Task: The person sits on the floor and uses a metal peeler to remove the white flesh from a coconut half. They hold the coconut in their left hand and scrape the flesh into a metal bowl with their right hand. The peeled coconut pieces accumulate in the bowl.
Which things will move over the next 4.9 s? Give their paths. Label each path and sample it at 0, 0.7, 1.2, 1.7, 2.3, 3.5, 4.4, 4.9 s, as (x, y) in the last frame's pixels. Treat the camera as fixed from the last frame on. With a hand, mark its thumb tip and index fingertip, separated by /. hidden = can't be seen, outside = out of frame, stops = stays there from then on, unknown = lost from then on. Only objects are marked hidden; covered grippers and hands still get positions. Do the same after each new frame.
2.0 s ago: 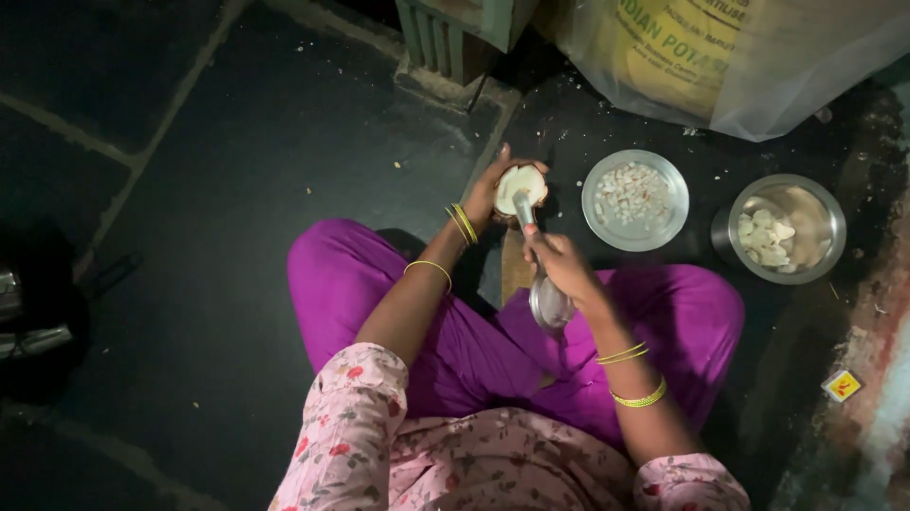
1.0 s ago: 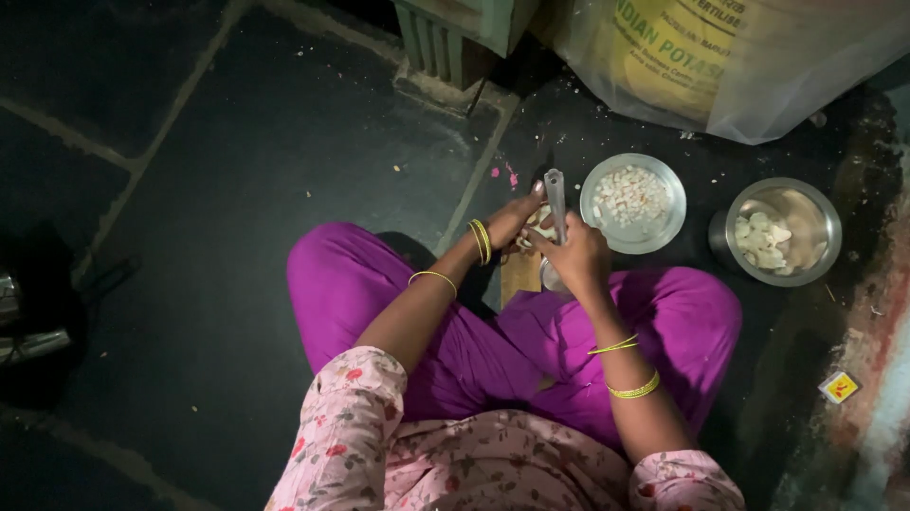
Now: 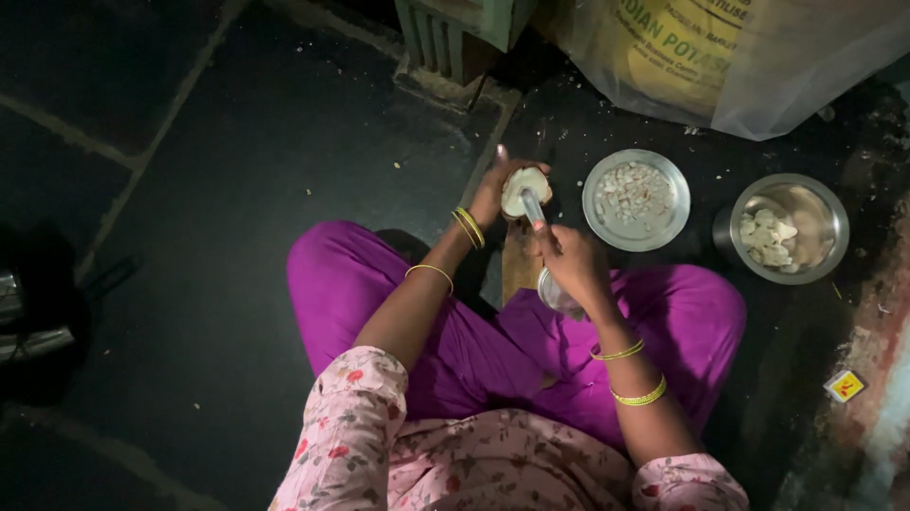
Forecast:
coconut piece with white flesh: (526, 192) (531, 198) (532, 199) (524, 195) (522, 187) (532, 219) (535, 210) (534, 210)
small steel strainer with flat handle: (546, 250) (541, 261) (535, 259) (559, 239) (633, 238) (549, 266) (534, 260) (532, 260)
left hand: (499, 147)/(545, 168) (510, 151)/(554, 182) (526, 169)/(554, 181) (515, 166)/(540, 176) (509, 154)/(539, 163) (530, 178)/(548, 207) (533, 190)/(545, 200) (529, 191)/(546, 203)
right hand: (536, 224)/(542, 248) (529, 234)/(535, 261) (528, 230)/(531, 254) (558, 214)/(553, 241) (633, 212)/(639, 229) (534, 240)/(544, 259) (527, 229)/(527, 256) (527, 229)/(527, 257)

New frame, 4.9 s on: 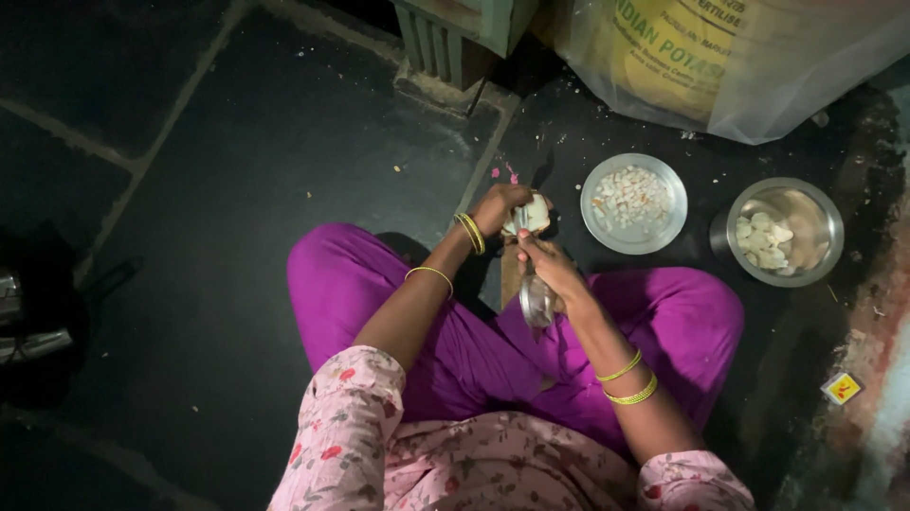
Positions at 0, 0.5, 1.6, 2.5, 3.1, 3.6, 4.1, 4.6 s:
coconut piece with white flesh: (530, 214) (531, 215) (535, 212) (527, 195) (536, 208) (545, 217) (535, 198) (538, 218)
small steel strainer with flat handle: (529, 264) (532, 269) (523, 270) (525, 265) (558, 229) (560, 224) (635, 213) (556, 224)
left hand: (526, 196)/(542, 207) (528, 199)/(544, 208) (528, 198)/(552, 200) (508, 156)/(549, 180) (522, 169)/(552, 192) (545, 191)/(560, 192) (516, 165)/(547, 178) (525, 171)/(554, 202)
right hand: (523, 233)/(523, 261) (525, 235)/(524, 263) (522, 237)/(520, 266) (524, 238)/(519, 270) (531, 222)/(545, 216) (538, 225)/(554, 221) (612, 201)/(631, 193) (530, 220)/(557, 214)

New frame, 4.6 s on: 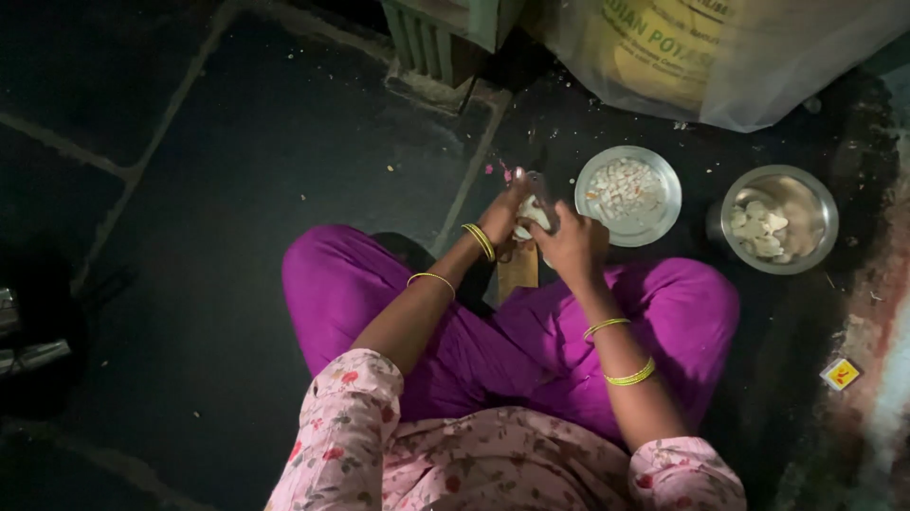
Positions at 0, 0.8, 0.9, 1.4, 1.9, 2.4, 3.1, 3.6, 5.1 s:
coconut piece with white flesh: (532, 217) (538, 205) (540, 205) (541, 207) (542, 209) (532, 203) (514, 188) (514, 192) (519, 198)
small steel strainer with flat handle: (550, 223) (550, 230) (553, 231) (559, 241) (551, 243) (558, 245) (596, 218) (528, 254) (516, 260)
left hand: (517, 171)/(547, 201) (526, 177)/(544, 192) (526, 183)/(539, 194) (545, 204)/(543, 194) (540, 196)/(542, 193) (523, 182)/(528, 184) (485, 156)/(525, 168) (476, 153)/(531, 170) (506, 174)/(533, 180)
right hand: (524, 219)/(551, 212) (533, 222)/(530, 225) (540, 226)/(535, 224) (549, 225)/(556, 235) (543, 223)/(540, 234) (563, 204)/(555, 212) (622, 197)/(593, 189) (518, 230)/(516, 246) (516, 225)/(510, 254)

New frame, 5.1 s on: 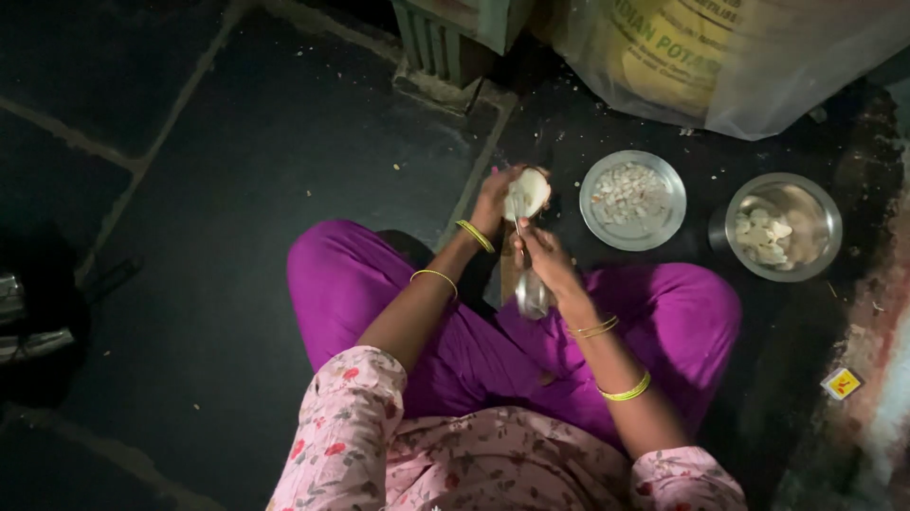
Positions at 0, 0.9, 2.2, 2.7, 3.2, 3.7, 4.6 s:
small steel strainer with flat handle: (523, 257) (532, 260) (550, 222) (550, 223) (637, 203) (564, 219) (550, 252)
left hand: (515, 171)/(542, 177) (512, 157)/(542, 183) (522, 172)/(547, 191) (519, 162)/(549, 193) (504, 159)/(540, 177) (503, 157)/(541, 175) (518, 185)/(530, 189)
right hand: (524, 222)/(517, 251) (526, 227)/(524, 253) (523, 222)/(534, 213) (534, 216)/(539, 210) (621, 191)/(629, 186) (568, 195)/(553, 218) (539, 226)/(547, 253)

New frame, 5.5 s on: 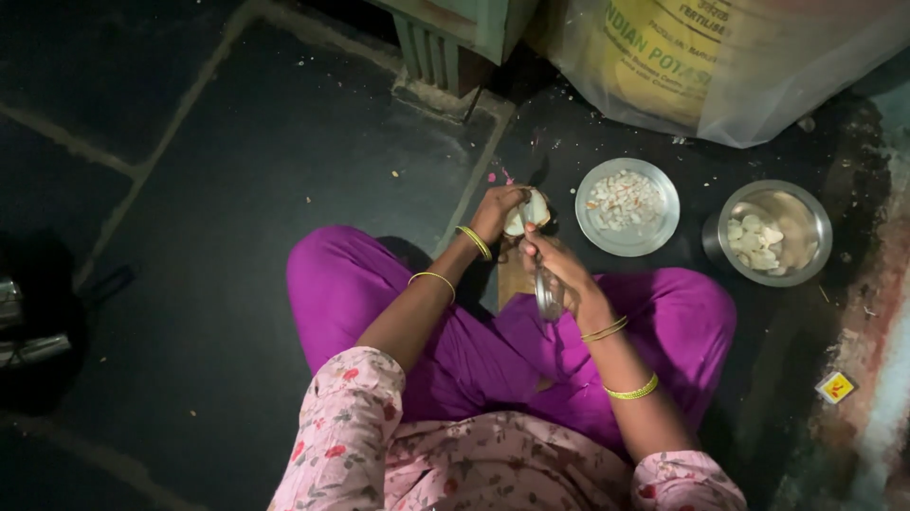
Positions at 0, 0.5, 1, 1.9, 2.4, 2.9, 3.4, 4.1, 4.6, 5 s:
coconut piece with white flesh: (528, 212) (525, 206) (517, 198) (514, 191) (510, 191) (525, 209) (526, 223) (525, 225) (529, 211) (529, 213)
small steel strainer with flat handle: (537, 263) (524, 260) (536, 253) (603, 237) (547, 245) (541, 262) (546, 271) (526, 276) stops
left hand: (522, 193)/(537, 199) (518, 185)/(543, 193) (500, 164)/(536, 184) (494, 159)/(528, 171) (478, 158)/(525, 171) (501, 165)/(539, 196) (518, 177)/(526, 218) (524, 207)/(532, 196) (519, 181)/(531, 203) (517, 187)/(530, 208)
right hand: (530, 226)/(529, 255) (519, 231)/(519, 261) (533, 227)/(532, 253) (611, 211)/(606, 218) (545, 222)/(532, 241) (531, 237)/(532, 257) (531, 245)/(534, 264) (521, 249)/(517, 270) (521, 240)/(516, 262) (520, 240)/(518, 264)

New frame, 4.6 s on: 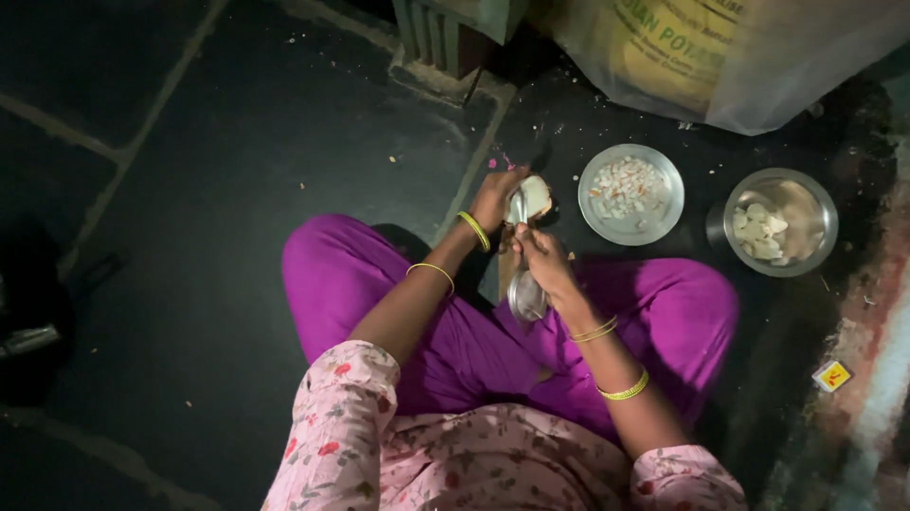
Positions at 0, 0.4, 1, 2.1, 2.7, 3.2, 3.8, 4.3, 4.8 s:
coconut piece with white flesh: (529, 199) (529, 201) (522, 222) (529, 196) (520, 187) (516, 184) (515, 180) (527, 179) (519, 189)
small steel strainer with flat handle: (523, 254) (523, 258) (529, 273) (522, 257) (529, 250) (533, 247) (529, 253) (531, 246) (525, 260)
left hand: (520, 168)/(531, 191) (517, 175)/(530, 196) (527, 205)/(532, 207) (516, 177)/(534, 184) (508, 163)/(521, 164) (503, 154)/(526, 170) (499, 146)/(536, 161) (506, 155)/(531, 149) (500, 142)/(542, 169)
right hand: (521, 228)/(516, 251) (519, 229)/(517, 253) (518, 241)/(520, 264) (517, 228)/(510, 249) (513, 239)/(526, 230) (522, 233)/(530, 227) (522, 231)/(518, 255) (527, 234)/(516, 239) (519, 245)/(519, 270)

